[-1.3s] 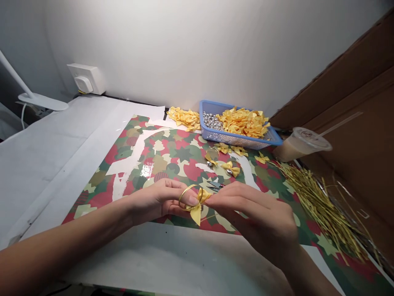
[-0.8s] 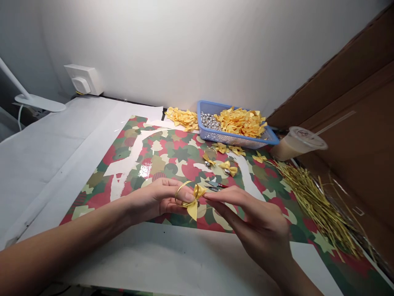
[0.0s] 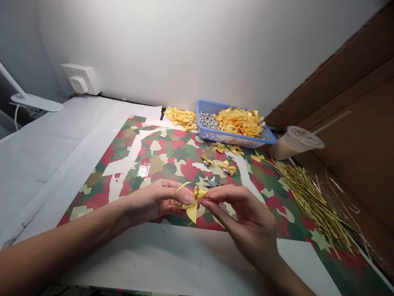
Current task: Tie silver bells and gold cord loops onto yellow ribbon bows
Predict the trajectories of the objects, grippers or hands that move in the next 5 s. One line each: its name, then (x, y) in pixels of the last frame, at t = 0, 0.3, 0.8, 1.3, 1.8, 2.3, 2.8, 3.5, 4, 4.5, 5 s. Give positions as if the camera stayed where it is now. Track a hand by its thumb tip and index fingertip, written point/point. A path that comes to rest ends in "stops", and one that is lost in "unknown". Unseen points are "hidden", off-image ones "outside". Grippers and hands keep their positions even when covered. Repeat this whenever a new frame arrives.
left hand: (195, 200)/(182, 204) (195, 199)/(181, 202) (194, 198)/(180, 202) (195, 198)/(181, 202) (196, 201)/(182, 202) (195, 199)/(185, 201) (196, 198)/(185, 201) (195, 196)/(188, 198) (196, 194)/(189, 193) (196, 195)/(190, 192) (197, 196)/(194, 191)
right hand: (207, 203)/(210, 199) (206, 204)/(207, 198) (214, 202)/(203, 200) (217, 201)/(202, 202) (219, 201)/(201, 203) (218, 202)/(201, 202) (215, 202)/(200, 202) (211, 201)/(201, 202) (212, 197)/(201, 197) stops

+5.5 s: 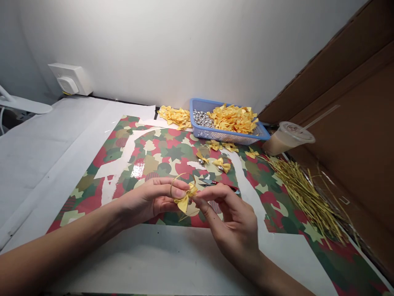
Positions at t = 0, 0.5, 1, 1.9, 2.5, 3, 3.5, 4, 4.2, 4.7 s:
needle with yellow thread: hidden hidden (195, 191) (196, 191) hidden hidden hidden (194, 193) (198, 195) (218, 200)
left hand: (187, 195)/(185, 190) (186, 194)/(185, 190) (185, 189)/(180, 186) (186, 191)/(177, 189) (190, 197)/(177, 191) (188, 194)/(171, 186) (185, 198)/(163, 187) (186, 199)/(161, 190) (185, 198)/(162, 189) (184, 196)/(162, 187)
right hand: (199, 197)/(197, 199) (195, 196)/(200, 193) (200, 191)/(198, 195) (200, 190)/(199, 195) (195, 192)/(194, 198) (196, 193)/(187, 191) (197, 194)/(186, 200) (204, 195)/(195, 198) (211, 192)/(203, 195) (245, 197)/(241, 199)

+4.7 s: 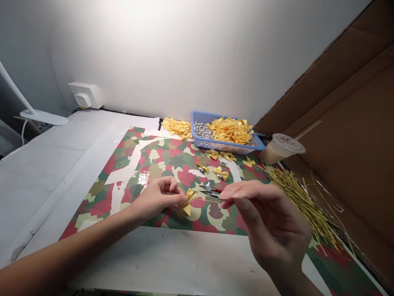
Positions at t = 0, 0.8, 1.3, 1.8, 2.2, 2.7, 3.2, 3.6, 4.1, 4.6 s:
yellow ribbon bow with gold loop: (188, 201) (188, 201) (188, 202) (191, 208) (190, 207) (190, 205) (191, 204) (191, 202) (191, 197) (193, 195)
needle with yellow thread: (217, 201) (247, 203) (263, 198) (270, 181) (269, 182) (267, 203) (250, 214) (207, 204) (195, 204) hidden
left hand: (188, 200)/(168, 192) (187, 199)/(169, 191) (186, 202)/(168, 192) (189, 207)/(189, 205) (189, 205)/(191, 203) (191, 205)/(177, 195) (191, 202)/(172, 194) stops
right hand: (238, 198)/(233, 199) (284, 186)/(287, 197) (310, 176)/(303, 187) (316, 156)/(315, 160) (312, 153)/(317, 162) (319, 170)/(317, 182) (282, 184)/(287, 190) (217, 200)/(208, 202) (201, 202)/(192, 205) (201, 200)/(199, 205)

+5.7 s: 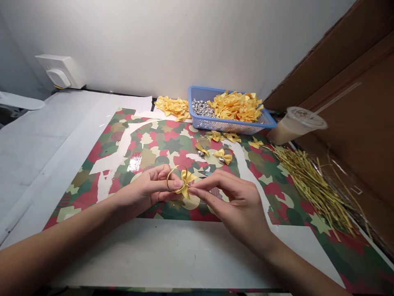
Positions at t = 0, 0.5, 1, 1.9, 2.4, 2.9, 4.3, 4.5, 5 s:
left hand: (185, 184)/(159, 180) (186, 184)/(160, 180) (185, 184)/(159, 181) (185, 183)/(180, 179) (184, 184)/(183, 177) (185, 187)/(184, 178) (183, 185)/(183, 178) (181, 183)/(180, 176) (180, 181)/(181, 174)

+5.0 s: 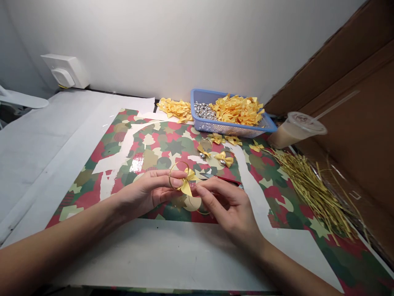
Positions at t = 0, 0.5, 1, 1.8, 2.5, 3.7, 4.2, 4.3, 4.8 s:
yellow ribbon bow with gold loop: (188, 183) (188, 183) (188, 183) (188, 183) (182, 176) (169, 163) stops
needle with yellow thread: (195, 188) (196, 189) hidden hidden (205, 188) hidden (173, 180) (174, 183) (168, 202)
left hand: (184, 182)/(184, 175) (185, 185)/(184, 178) (186, 185)/(187, 181) (187, 185)/(185, 180) (180, 179)/(180, 173) (166, 175)/(174, 177) (170, 173)/(174, 173) (169, 172)/(174, 171) (168, 170)/(173, 169)
right hand: (199, 187)/(193, 197) (199, 190)/(194, 203) (194, 189)/(189, 200) (194, 186)/(193, 196) (212, 188)/(213, 197) (174, 173)/(168, 176) (181, 181)/(171, 189) (184, 185)/(174, 193) (183, 224)/(172, 239)

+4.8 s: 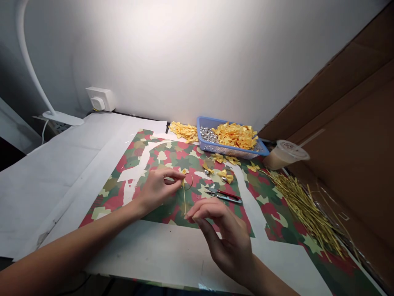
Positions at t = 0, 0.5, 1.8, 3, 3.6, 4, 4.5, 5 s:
yellow ribbon bow with gold loop: (184, 174) (184, 175) (190, 183) (196, 201) (197, 199) (197, 201) (201, 198) (201, 197)
needle with yellow thread: (185, 204) (183, 218) (194, 230) stops
left hand: (183, 180)/(187, 180) (183, 179)/(187, 178) (190, 186)/(185, 176) (197, 203)/(195, 193) (197, 197)/(196, 190) (198, 196)/(196, 189) (197, 203)/(193, 206) (196, 195)/(193, 201)
right hand: (200, 217)/(195, 223) (199, 247)/(195, 257) (204, 211)/(205, 215) (199, 193)/(200, 198) (200, 196)/(201, 198) (200, 198)/(201, 199) (204, 199)/(207, 202) (208, 199)/(210, 202)

